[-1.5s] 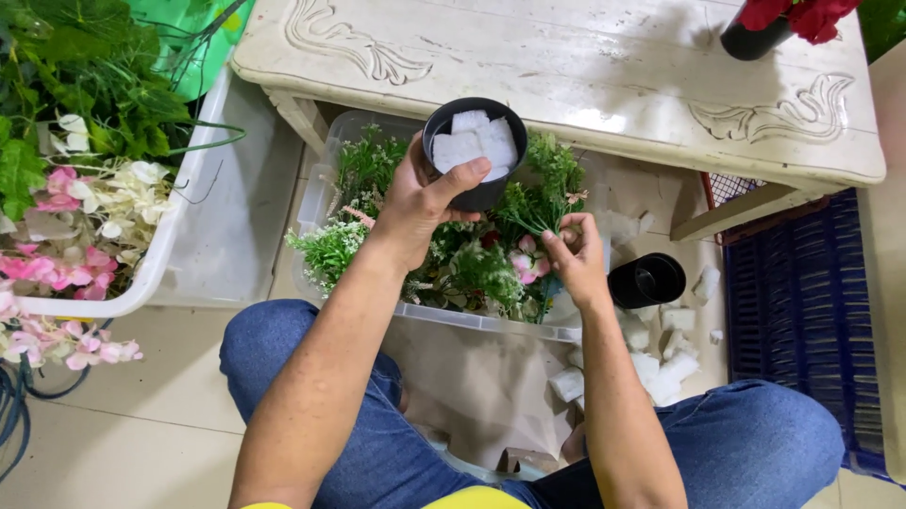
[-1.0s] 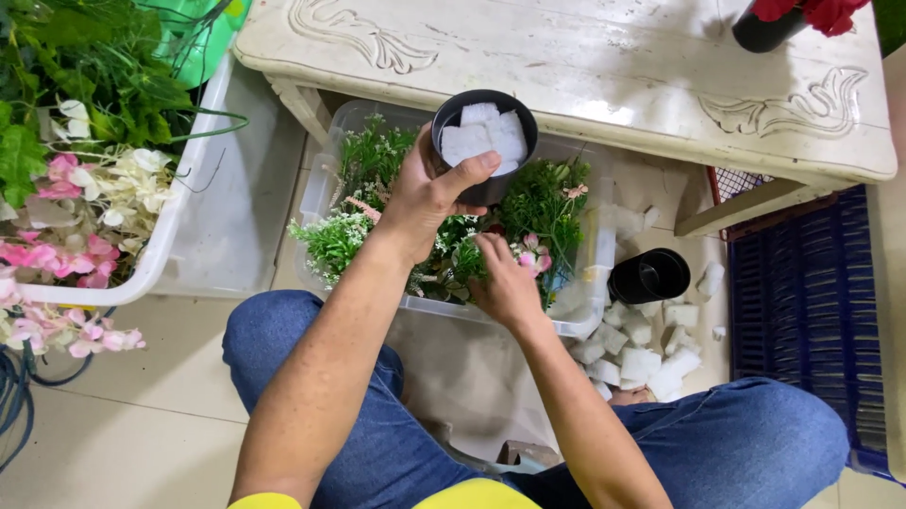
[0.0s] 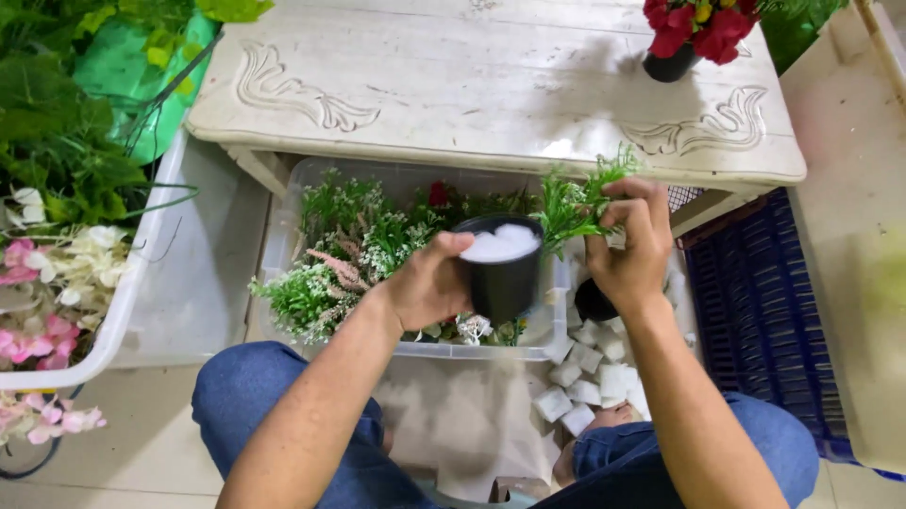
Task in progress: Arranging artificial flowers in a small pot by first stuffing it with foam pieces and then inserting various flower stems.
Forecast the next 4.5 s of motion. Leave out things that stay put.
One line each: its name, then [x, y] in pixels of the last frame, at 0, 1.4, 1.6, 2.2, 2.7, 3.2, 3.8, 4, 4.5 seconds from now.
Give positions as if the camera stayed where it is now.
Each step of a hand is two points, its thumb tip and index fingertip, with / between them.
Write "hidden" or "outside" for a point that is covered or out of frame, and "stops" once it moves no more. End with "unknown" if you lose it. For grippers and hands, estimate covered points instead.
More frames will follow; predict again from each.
small black pot filled with foam: [500, 266] [514, 244] [513, 240] [522, 252] [539, 275] [538, 267] [541, 271] [552, 287] [554, 289]
green sprig with tiny white flowers: [578, 202] [547, 113] [588, 91] [737, 115] [778, 138] [733, 142] [739, 125] [720, 117] [688, 114]
left hand: [473, 225]/[515, 236] [500, 240]/[529, 227] [503, 242]/[522, 227] [537, 268]/[520, 216] [542, 323]/[536, 253] [545, 317]/[532, 234] [554, 317]/[542, 239] [561, 330]/[558, 253] [559, 330]/[556, 250]
right hand: [586, 204]/[608, 227] [572, 226]/[584, 200] [611, 205]/[602, 194] [613, 203]/[622, 184] [641, 197]/[667, 176] [601, 203]/[613, 181] [618, 192]/[626, 166] [609, 191]/[616, 164] [591, 196]/[591, 170]

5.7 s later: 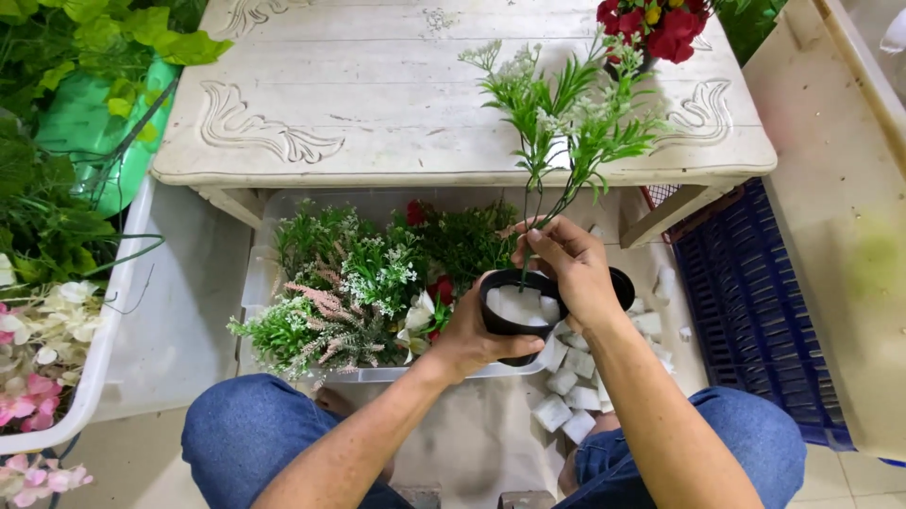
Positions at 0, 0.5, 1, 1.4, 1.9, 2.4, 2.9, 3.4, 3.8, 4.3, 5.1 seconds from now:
small black pot filled with foam: [520, 312] [516, 309] [515, 306] [512, 304] [513, 301] [485, 277] [499, 290] [501, 291] [524, 270] [520, 274] [512, 303]
green sprig with tiny white flowers: [563, 124] [545, 133] [540, 142] [541, 148] [542, 146] [485, 121] [520, 132] [520, 134] [566, 116] [563, 118] [520, 144]
green sprig with tiny white flowers: [381, 269] [381, 269] [381, 269] [381, 269] [381, 269] [381, 269] [381, 269] [381, 269] [379, 273] [369, 234] [384, 238]
left hand: [542, 352]/[523, 283] [544, 349]/[520, 280] [539, 341]/[518, 282] [537, 338]/[515, 279] [537, 334]/[513, 273] [513, 304]/[483, 248] [513, 326]/[485, 254] [509, 323]/[486, 255] [419, 294]/[392, 256] [373, 263]/[379, 255] [345, 253]/[353, 239]
right hand: [533, 232]/[521, 230] [525, 239]/[521, 245] [515, 249]/[506, 249] [508, 255]/[503, 250] [512, 252]/[505, 250] [522, 256]/[522, 207] [494, 317]/[491, 233] [499, 317]/[493, 238] [507, 295]/[515, 223] [507, 297]/[513, 230] [504, 314]/[497, 264]

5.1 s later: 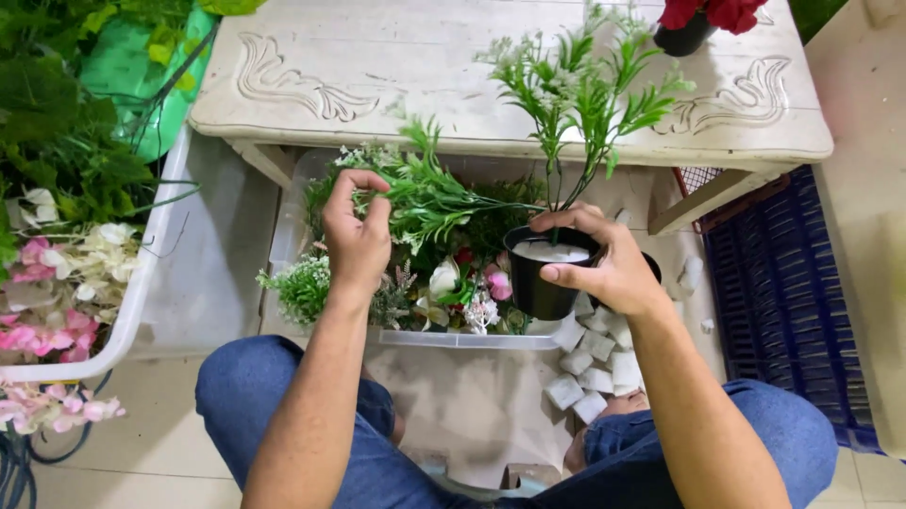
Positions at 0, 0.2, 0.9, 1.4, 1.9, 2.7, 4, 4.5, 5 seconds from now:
small black pot filled with foam: [549, 269] [551, 267] [544, 269] [533, 279] [551, 247] [533, 242] stops
green sprig with tiny white flowers: [578, 99] [593, 90] [588, 98] [567, 100] [628, 83] [592, 86] [596, 97] [591, 94] [592, 90]
green sprig with tiny white flowers: [422, 191] [407, 181] [415, 141] [372, 165] [408, 32] [422, 53] [440, 65] stops
left hand: [380, 204]/[390, 189] [365, 195]/[371, 182] [386, 187]/[344, 182] [477, 195]/[480, 188] [472, 126]/[470, 107] [486, 154]/[481, 139] [492, 163]/[487, 153] stops
right hand: [540, 279]/[536, 228] [548, 275]/[542, 227] [539, 271]/[535, 228] [524, 284]/[519, 237] [539, 269]/[565, 213] [529, 270]/[570, 189] [524, 271]/[558, 186] stops

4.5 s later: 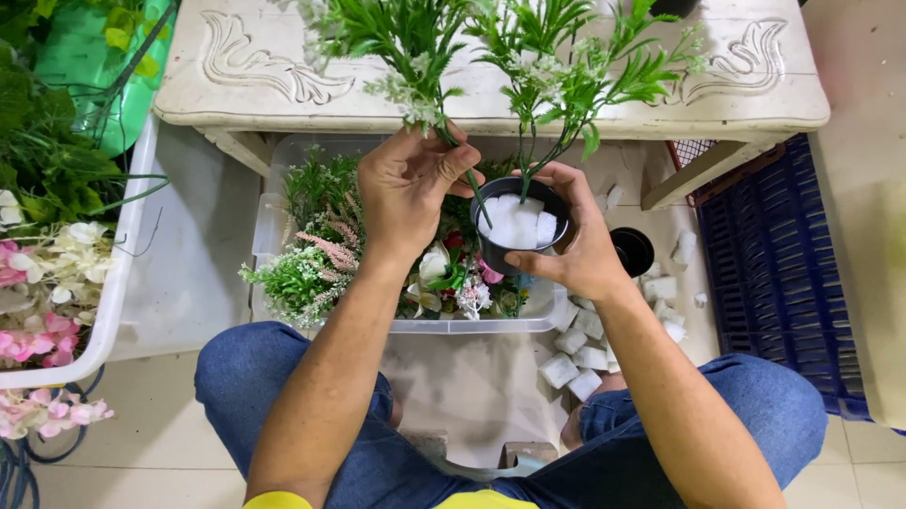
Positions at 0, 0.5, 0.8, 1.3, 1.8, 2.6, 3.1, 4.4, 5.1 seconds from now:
green sprig with tiny white flowers: [403, 49] [406, 46] [422, 39] [436, 40] [439, 46] [437, 43] [438, 42] [446, 52] [460, 58]
left hand: [466, 146]/[464, 140] [471, 150]/[466, 140] [481, 162]/[476, 145] [484, 165]/[481, 158] [486, 169]/[485, 163] [482, 170]/[483, 168] [488, 175]/[485, 172] [497, 185]/[493, 181] [498, 190]/[496, 178]
right hand: [506, 259]/[537, 167] [508, 255]/[540, 168] [507, 252]/[539, 173] stops

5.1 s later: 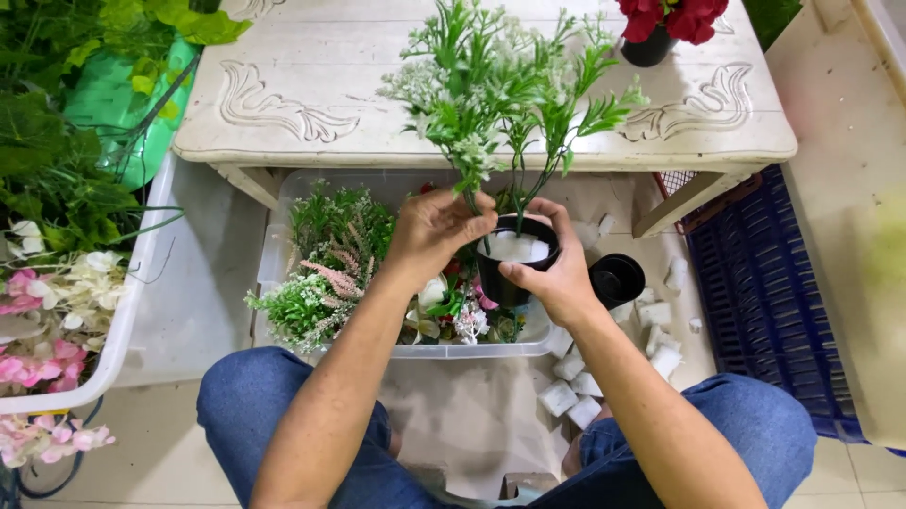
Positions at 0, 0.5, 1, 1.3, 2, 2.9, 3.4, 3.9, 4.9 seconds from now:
left hand: [491, 217]/[490, 206] [478, 206]/[483, 201] [487, 213]/[486, 213] [496, 215]/[486, 227] [501, 231]/[502, 248] [508, 232]/[477, 231] [487, 217]/[483, 223] [502, 235]/[485, 242] [484, 218]/[484, 213]

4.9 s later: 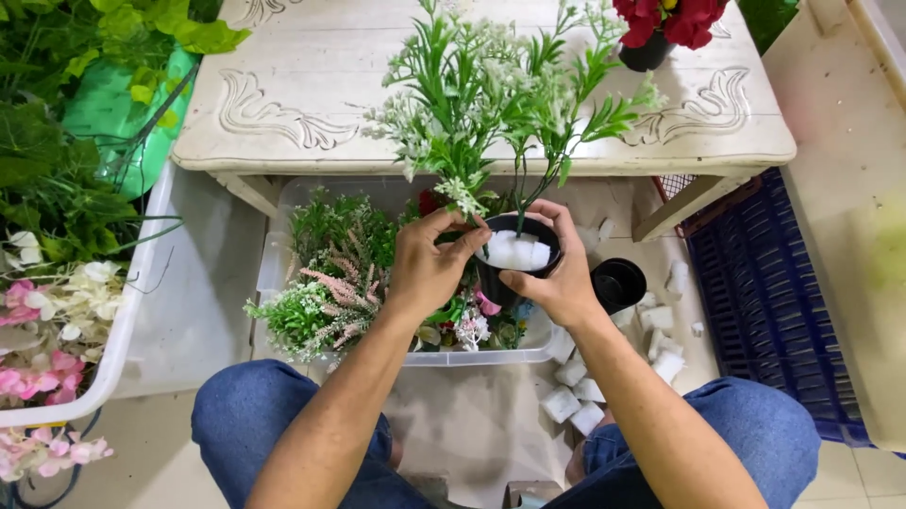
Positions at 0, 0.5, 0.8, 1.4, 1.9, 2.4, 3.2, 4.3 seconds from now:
small black pot filled with foam: [517, 256] [518, 253] [516, 255] [515, 253] [516, 253] [508, 256] [412, 209] [379, 201]
green sprig with tiny white flowers: [559, 102] [573, 98] [565, 98] [569, 102] [567, 106] [550, 97] [386, 107] [352, 122]
green sprig with tiny white flowers: [442, 116] [454, 110] [449, 113] [447, 112] [449, 109] [445, 109] [308, 119] [290, 134]
small-leaved green foliage sprig: hidden hidden hidden hidden hidden hidden [464, 236] [437, 244]
left hand: [482, 230]/[482, 225] [501, 235]/[498, 235] [499, 243]/[493, 245] [495, 246]/[482, 243] [497, 249]/[489, 244] [512, 238]/[470, 212] [404, 188]/[392, 163] [368, 177]/[365, 160]
right hand: [498, 278]/[528, 210] [502, 277]/[530, 202] [499, 281]/[528, 202] [501, 279]/[530, 204] [499, 278]/[530, 206] [495, 286]/[519, 202] [430, 300]/[427, 286] [466, 264]/[465, 239]

